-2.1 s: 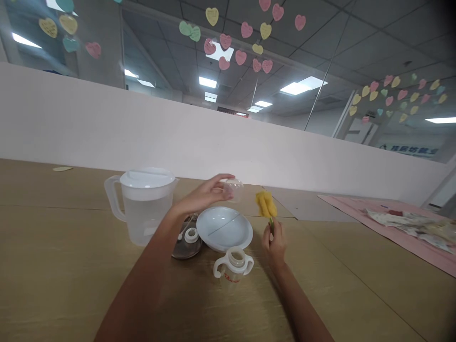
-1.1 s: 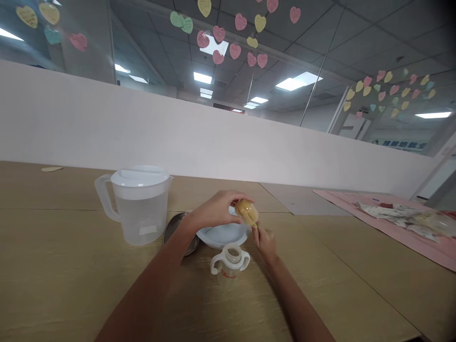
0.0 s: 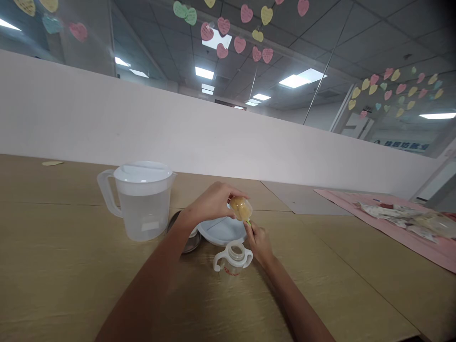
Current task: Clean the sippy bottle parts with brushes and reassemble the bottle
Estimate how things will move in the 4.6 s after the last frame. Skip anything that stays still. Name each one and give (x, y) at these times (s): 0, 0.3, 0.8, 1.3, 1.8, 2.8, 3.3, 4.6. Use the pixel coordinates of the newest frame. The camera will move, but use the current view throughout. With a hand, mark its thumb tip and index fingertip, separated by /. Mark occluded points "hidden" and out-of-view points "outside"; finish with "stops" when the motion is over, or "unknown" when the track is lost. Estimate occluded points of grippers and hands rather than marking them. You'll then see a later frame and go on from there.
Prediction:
left hand: (235, 217)/(251, 200) (234, 219)/(249, 200) (236, 223)/(249, 201) (238, 218)/(252, 198) (244, 216)/(250, 192) (241, 219)/(249, 194) (237, 219)/(242, 196) (235, 221)/(245, 199)
right hand: (246, 224)/(245, 234) (245, 229)/(245, 237) (252, 227)/(253, 239) (250, 221)/(249, 232) (248, 226)/(247, 231) (252, 221)/(255, 235) (245, 225)/(248, 236) (247, 223)/(249, 235)

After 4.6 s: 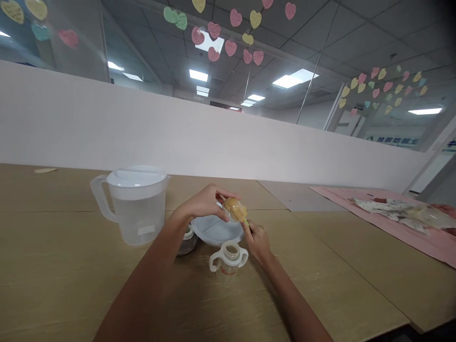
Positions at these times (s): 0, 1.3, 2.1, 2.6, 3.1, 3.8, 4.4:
clear plastic bottle cap: (232, 208) (189, 210) hidden hidden (180, 219) stops
yellow sponge brush with green handle: (241, 215) (258, 201) (255, 203) (253, 203) (252, 203) (252, 198) (213, 202)
sippy bottle with white handles: (229, 259) (229, 259) (229, 259) (229, 259) (232, 258) (215, 193) (218, 204)
left hand: (228, 221)/(239, 200) (188, 219)/(188, 210) (189, 214)/(186, 210) unknown
right hand: (242, 223)/(244, 234) (259, 213)/(259, 226) (257, 214)/(257, 226) (256, 215)/(256, 226) (255, 214)/(255, 226) (259, 218)/(255, 211) (241, 224)/(239, 217)

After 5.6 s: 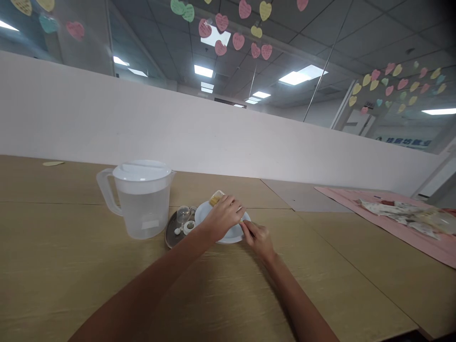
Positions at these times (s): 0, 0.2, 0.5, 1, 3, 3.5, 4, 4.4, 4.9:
yellow sponge brush with green handle: (216, 201) (216, 202) (217, 199) (240, 209) (255, 221) (254, 226) stops
sippy bottle with white handles: (222, 201) (222, 202) (221, 200) (219, 194) (241, 261) stops
thin wire straw brush: hidden hidden hidden hidden hidden (218, 222) (226, 218) (269, 160) (295, 158)
clear silicone spout with straw: (178, 230) (178, 230) (178, 230) hidden hidden hidden hidden (210, 177) (225, 185)
left hand: (232, 217)/(242, 213) (232, 217)/(239, 217) (228, 214)/(237, 212) (226, 207)/(239, 207) (246, 239)/(247, 222) (190, 225)/(190, 227) (193, 220)/(192, 224) (203, 179)/(206, 174) (225, 187)/(227, 194)
right hand: (243, 226)/(240, 228) (243, 223)/(242, 227) (242, 223)/(239, 227) (244, 221)/(242, 225) (257, 226)/(262, 234) (221, 221)/(220, 224) (224, 213)/(223, 215) (253, 168)/(267, 167) (257, 168)/(265, 168)

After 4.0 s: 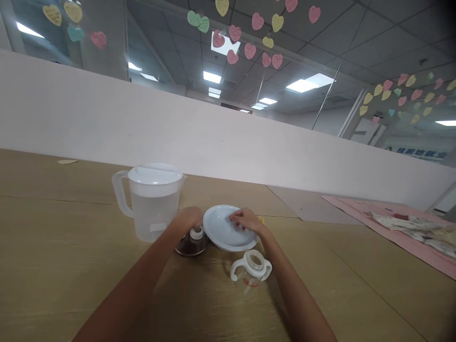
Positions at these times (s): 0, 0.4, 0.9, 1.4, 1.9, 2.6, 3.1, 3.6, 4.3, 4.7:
thin wire straw brush: (234, 223) (285, 168) (316, 169) (289, 172) (289, 174) (264, 193) (262, 198) (244, 196) (303, 189) (284, 185)
clear silicone spout with straw: hidden (223, 183) (239, 191) (238, 191) (242, 190) (241, 199) (243, 202) (243, 197) (263, 196) (250, 195)
left hand: (202, 224)/(200, 228) (215, 184)/(217, 179) (236, 193)/(238, 200) (239, 194)/(239, 202) (242, 195)/(246, 198) (237, 203)/(238, 209) (238, 205)/(238, 214) (240, 201)/(239, 209) (252, 202)/(261, 206) (244, 201)/(248, 209)
right hand: (231, 218)/(230, 221) (268, 176)/(281, 175) (274, 177)/(281, 177) (263, 181)/(265, 181) (259, 182)/(257, 183) (297, 170)/(277, 185) (289, 169)/(286, 198) (252, 177)/(245, 189) (348, 171)/(340, 209) (350, 168)/(303, 192)

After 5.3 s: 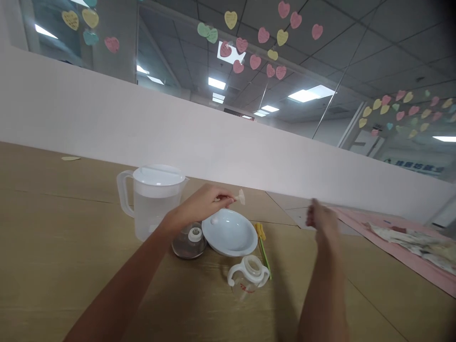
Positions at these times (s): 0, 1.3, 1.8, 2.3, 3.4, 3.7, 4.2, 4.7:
clear silicone spout with straw: (239, 198) (244, 215) (236, 228) (248, 205) (249, 221) (249, 226) (239, 209) (256, 201)
white screw collar ring: (195, 235) (195, 235) (195, 235) hidden (194, 226) (201, 223) (238, 207) (259, 201)
left hand: (234, 202)/(233, 209) (268, 269)/(260, 266) (258, 275)/(250, 270) (248, 252)/(247, 250) (192, 222)/(194, 224) (200, 218)/(199, 221) (230, 207)/(228, 211) (244, 195)/(241, 204)

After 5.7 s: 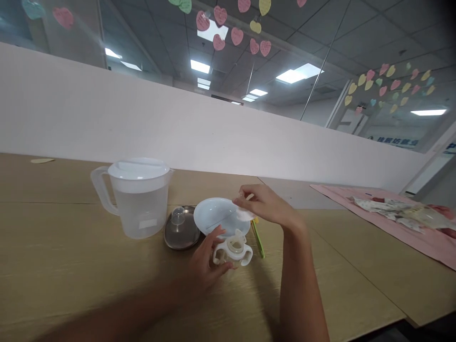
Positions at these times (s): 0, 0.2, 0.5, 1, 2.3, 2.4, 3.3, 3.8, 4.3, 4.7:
sippy bottle with white handles: (232, 254) (230, 252) (222, 252) (222, 255) (223, 255) (223, 254) (222, 254) stops
clear silicone spout with straw: (244, 211) (238, 214) (239, 219) (233, 230) (228, 237) (228, 238) (228, 237) (227, 235) stops
white screw collar ring: (244, 215) (238, 218) (239, 225) (232, 236) (228, 243) (228, 243) (227, 242) (227, 248) (226, 247) (225, 241)
left hand: (227, 263)/(221, 230) (219, 257)/(221, 234) (215, 257)/(218, 236) (222, 261)/(220, 239) (227, 265)/(223, 237) (226, 264)/(223, 236) (225, 264)/(225, 242) (227, 265)/(226, 247) (228, 264)/(225, 250) (229, 264)/(224, 243)
right hand: (234, 199)/(243, 206) (232, 210)/(235, 213) (243, 218)/(241, 218) (236, 230)/(233, 229) (224, 229)/(221, 220) (222, 227)/(222, 219) (222, 229)/(219, 214) (221, 242)/(215, 221) (217, 238)/(222, 225) (224, 251)/(227, 237)

